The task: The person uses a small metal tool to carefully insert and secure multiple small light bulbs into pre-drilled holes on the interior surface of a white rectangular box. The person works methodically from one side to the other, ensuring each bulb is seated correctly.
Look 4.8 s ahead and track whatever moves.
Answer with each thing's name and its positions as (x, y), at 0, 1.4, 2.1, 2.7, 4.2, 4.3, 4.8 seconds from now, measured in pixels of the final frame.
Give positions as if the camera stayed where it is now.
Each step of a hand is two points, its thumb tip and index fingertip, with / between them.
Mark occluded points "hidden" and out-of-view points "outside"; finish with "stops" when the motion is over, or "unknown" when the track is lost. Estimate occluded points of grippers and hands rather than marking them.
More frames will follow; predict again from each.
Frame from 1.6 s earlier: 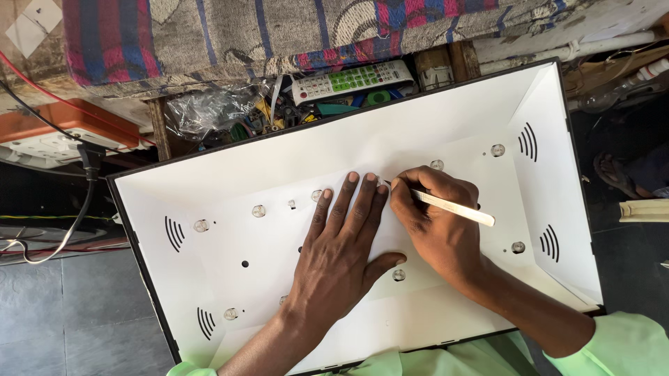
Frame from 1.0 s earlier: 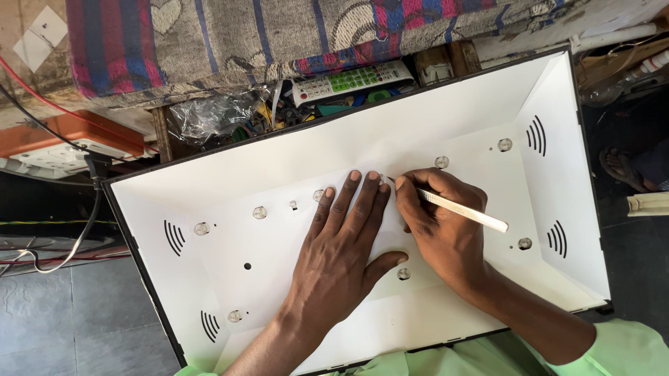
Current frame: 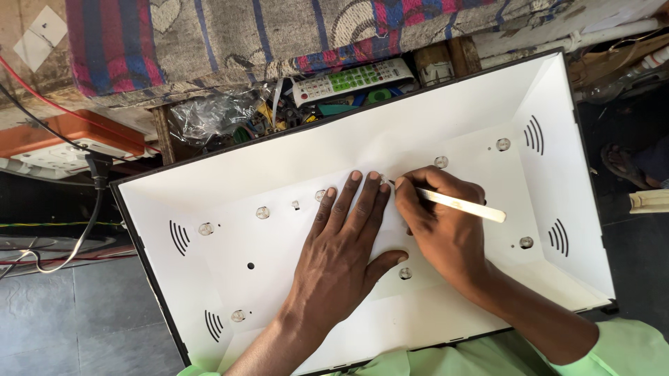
slim metal blade tool: (448, 202) (442, 225) (440, 229) (443, 225) (450, 224) (458, 228) (460, 222)
left hand: (408, 255)/(383, 186) (404, 246)/(387, 183) (407, 248)/(384, 182) (406, 249)/(384, 183) (407, 251)/(385, 183) (408, 251)/(386, 184) (397, 209)/(391, 167)
right hand: (400, 182)/(402, 192) (402, 190)/(396, 205) (401, 188)/(391, 205) (402, 189)/(392, 203) (406, 193)/(393, 205) (416, 189)/(407, 191) (421, 200)/(421, 195)

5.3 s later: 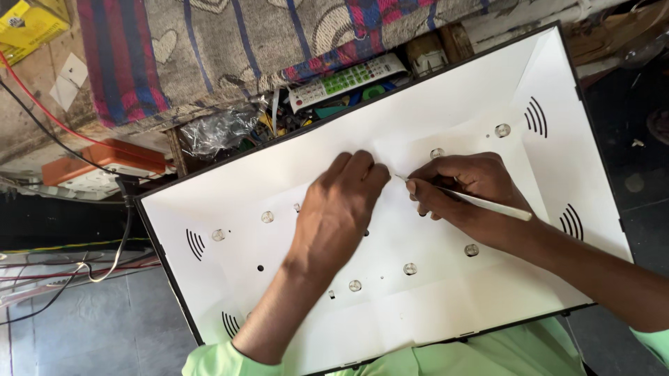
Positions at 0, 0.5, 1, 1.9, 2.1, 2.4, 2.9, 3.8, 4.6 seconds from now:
slim metal blade tool: (464, 197) (452, 197) (439, 201) (440, 197) (443, 188) (448, 176) (444, 162) (434, 160) (432, 156)
left hand: (369, 192)/(379, 180) (374, 177)/(371, 171) (366, 182)/(371, 174) (360, 186)/(370, 174) (359, 188)/(370, 174) (362, 187)/(369, 172) stops
right hand: (413, 188)/(409, 193) (401, 189)/(401, 190) (392, 194)/(399, 195) (392, 189)/(399, 191) (393, 183)/(394, 190) (393, 176)/(391, 183) (409, 168)/(401, 167) (405, 165)/(397, 167) (403, 164)/(396, 164)

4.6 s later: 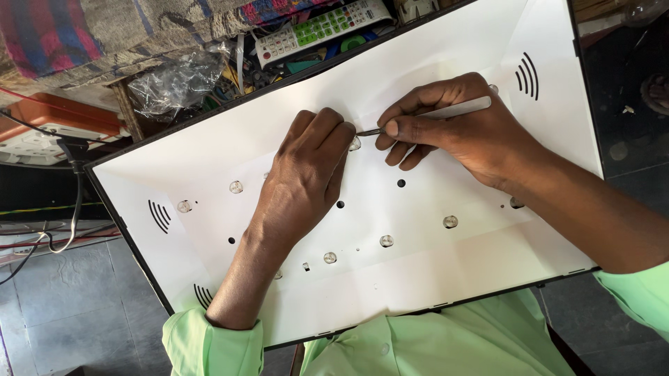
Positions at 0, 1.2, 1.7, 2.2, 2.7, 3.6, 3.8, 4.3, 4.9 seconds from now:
slim metal blade tool: (425, 118) (426, 118) (438, 110) (392, 110) (385, 127) outside (622, 228) (514, 229) (439, 202)
left hand: (346, 148)/(349, 137) (347, 151)/(351, 140) (340, 145)/(341, 140) (333, 143)/(334, 138) (340, 182)/(340, 173) (421, 282)/(428, 227) (395, 286)/(388, 230) (381, 318)/(379, 262) (330, 304)/(377, 255)
right hand: (392, 126)/(385, 127) (394, 126)/(385, 127) (404, 113)/(391, 113) (372, 127)/(373, 119) (373, 136)/(353, 122) (553, 200)/(561, 157) (633, 141)/(655, 91) (466, 234)/(428, 200) (407, 224)/(396, 216)

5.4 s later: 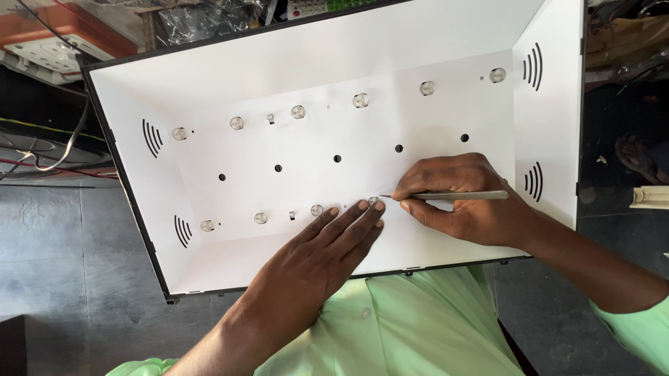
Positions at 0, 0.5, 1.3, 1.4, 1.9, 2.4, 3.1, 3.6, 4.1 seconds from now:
slim metal blade tool: (445, 195) (442, 196) (436, 198) (439, 190) (439, 188) (435, 200) (432, 205) (437, 212) (440, 216)

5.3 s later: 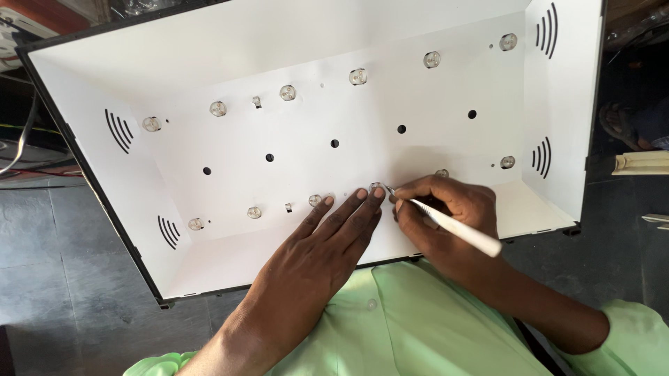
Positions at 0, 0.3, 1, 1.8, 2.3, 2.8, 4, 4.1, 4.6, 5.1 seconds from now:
slim metal blade tool: (443, 220) (436, 231) (429, 242) (434, 242) (433, 241) (432, 244) (424, 252) (424, 252) (423, 253) (431, 253)
left hand: (324, 258)/(374, 208) (327, 255)/(378, 207) (384, 176)/(374, 174) (388, 173)/(370, 174) (390, 175)/(372, 176) (392, 174)/(376, 175) (393, 176)/(376, 177) (393, 176)/(376, 177) (394, 176)/(380, 177) (395, 176)/(381, 177)
right hand: (402, 205)/(397, 196) (400, 208)/(398, 201) (401, 213)/(402, 201) (405, 214)/(405, 206) (405, 211)/(405, 205) (403, 216)/(403, 210) (400, 222)/(404, 213) stops

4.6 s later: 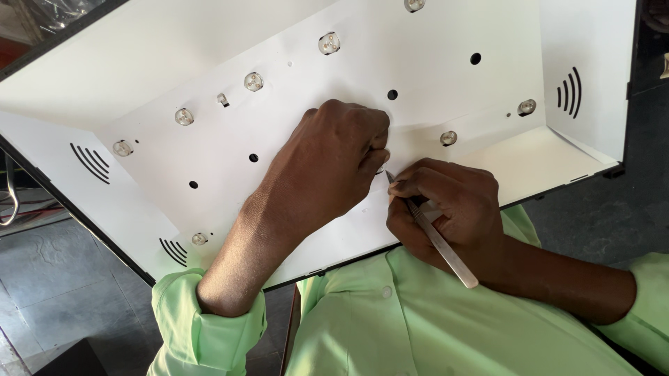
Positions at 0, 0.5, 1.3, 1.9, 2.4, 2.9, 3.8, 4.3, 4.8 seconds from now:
slim metal blade tool: (431, 230) (440, 228) (439, 227) (449, 230) (444, 222) (453, 212) (426, 190) (431, 182) (424, 182)
left hand: (381, 149)/(364, 154) (382, 148)/(365, 154) (382, 150)/(366, 156) (383, 151)/(365, 154) (379, 157)/(368, 155) (375, 172)/(377, 154) (375, 163)/(373, 161) (364, 171)/(368, 166) (359, 233)/(353, 228)
right hand: (399, 203)/(400, 190) (402, 201)/(404, 191) (401, 199)/(403, 189) (405, 199)/(407, 194) (401, 196)/(403, 190) (404, 191)/(404, 188) (399, 160)/(398, 146) (394, 149)/(399, 142) (376, 152)/(388, 138)

